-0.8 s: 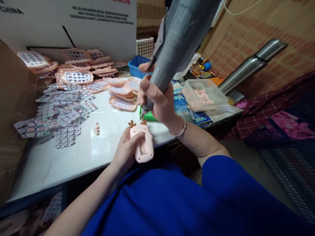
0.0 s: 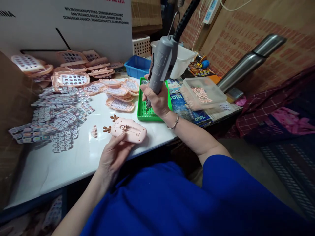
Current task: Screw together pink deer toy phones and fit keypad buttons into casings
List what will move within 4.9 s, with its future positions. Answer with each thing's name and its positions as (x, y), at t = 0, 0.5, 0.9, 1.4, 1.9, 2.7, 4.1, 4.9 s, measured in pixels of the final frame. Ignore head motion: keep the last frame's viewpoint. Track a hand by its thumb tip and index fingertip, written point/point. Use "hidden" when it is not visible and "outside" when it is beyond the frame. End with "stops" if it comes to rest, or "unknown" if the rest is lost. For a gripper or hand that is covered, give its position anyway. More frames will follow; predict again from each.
gray electric screwdriver: (160, 66) (167, 61) (160, 64) (165, 64) (159, 66) (157, 67) (149, 75) (188, 37)
pink deer toy phone: (128, 130) (125, 129) (126, 129) (126, 129) (127, 130) (123, 128) (123, 127) (92, 149)
left hand: (127, 133)/(122, 121) (124, 130)/(122, 119) (124, 129)/(121, 119) (124, 129)/(121, 119) (122, 129)/(123, 117) (127, 131)/(119, 115) (128, 127)/(122, 116) (90, 146)/(94, 133)
right hand: (138, 82)/(144, 77) (133, 97)/(137, 84) (128, 99)/(133, 88) (131, 99)/(134, 91) (126, 106)/(131, 105) (134, 83)/(140, 80) (120, 105)/(126, 104) (105, 167)/(102, 167)

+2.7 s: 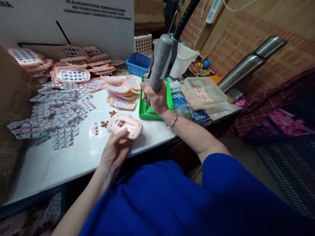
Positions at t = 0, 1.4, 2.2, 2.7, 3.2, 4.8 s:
gray electric screwdriver: (160, 64) (154, 72) (195, 34) stops
pink deer toy phone: (125, 125) (124, 125) (94, 146) (55, 202) outside hidden
left hand: (128, 128)/(121, 112) (130, 125)/(124, 113) (92, 143)/(96, 130) (51, 196)/(55, 178) outside unknown
right hand: (137, 80)/(143, 78) (125, 101)/(129, 101) (107, 164)/(103, 164) (109, 139)/(107, 140) (104, 146)/(101, 149) (114, 105)/(116, 106)

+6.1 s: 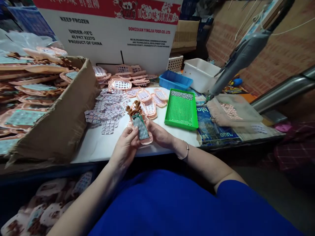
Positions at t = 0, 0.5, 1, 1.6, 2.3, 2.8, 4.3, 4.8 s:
gray electric screwdriver: (236, 62) (236, 62) (236, 62) (236, 62) (236, 62) (236, 62) (236, 62) (219, 64)
pink deer phone body with antlers and circuit board: (141, 127) (151, 126) (159, 115) (159, 127) (143, 138) (143, 141) (135, 139) (157, 140)
pink front casing with keypad: (141, 130) (143, 131) (144, 131) (148, 141) hidden hidden hidden hidden
left hand: (143, 127)/(138, 129) (150, 126)/(149, 128) (152, 143)/(152, 138) (156, 157)/(163, 154) (142, 161)/(148, 160) (142, 158)/(146, 157) (136, 136)/(133, 128) (162, 133)/(160, 129)
right hand: (147, 121)/(132, 117) (155, 111)/(138, 121) (160, 106)/(153, 110) (162, 118)/(147, 122) (139, 150)/(136, 129) (139, 152)/(135, 134) (148, 147)/(147, 139) (208, 77)/(204, 72)

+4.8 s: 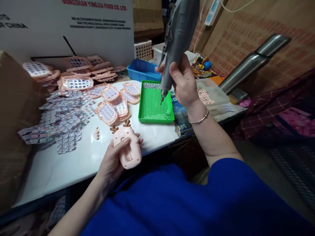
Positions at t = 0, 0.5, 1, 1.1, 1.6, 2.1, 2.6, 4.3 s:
gray electric screwdriver: (177, 43) (162, 65) (159, 68) (159, 68) (170, 57) (155, 71) (167, 51) (142, 82)
pink deer phone body with antlers and circuit board: (127, 147) (141, 142) (140, 141) (141, 141) (140, 142) stops
left hand: (131, 138)/(131, 132) (145, 130)/(139, 127) (144, 131)/(138, 127) stops
right hand: (169, 62)/(166, 56) (140, 80)/(144, 78) (137, 83)/(142, 82) (138, 83)/(142, 82) (140, 81)/(132, 81) (124, 105)/(128, 101) (135, 82)/(138, 72) (105, 119)/(119, 115)

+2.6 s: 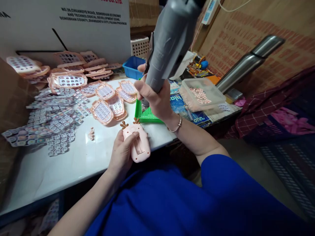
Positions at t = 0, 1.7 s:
gray electric screwdriver: (165, 49) (141, 80)
right hand: (132, 81)/(135, 70) (99, 121)/(115, 116)

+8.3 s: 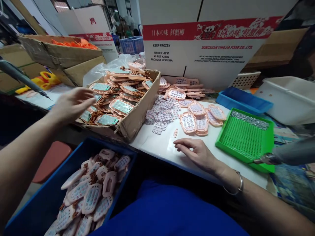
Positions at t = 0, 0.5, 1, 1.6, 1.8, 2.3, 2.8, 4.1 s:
pink deer phone body with antlers and circuit board: (122, 107) (115, 103) (154, 100) (188, 120) (191, 123) (193, 126) (195, 133) (196, 146)
pink front casing with keypad: (188, 122) (188, 122) (188, 122) (189, 126) (190, 128) (191, 131) (193, 139) hidden
left hand: (93, 100)/(93, 95) (113, 101)/(111, 97) (163, 112)/(158, 106) (196, 127)/(194, 129) (191, 135)/(196, 132) (188, 124)/(185, 117) (192, 128)/(189, 126) (194, 150)/(193, 134)
right hand: (178, 145)/(172, 146) (187, 150)/(180, 150) (182, 149)/(176, 149) (193, 154)/(187, 153) (199, 142)/(191, 140) (188, 128)/(196, 116) (195, 143)/(194, 125) (192, 163)/(198, 139)

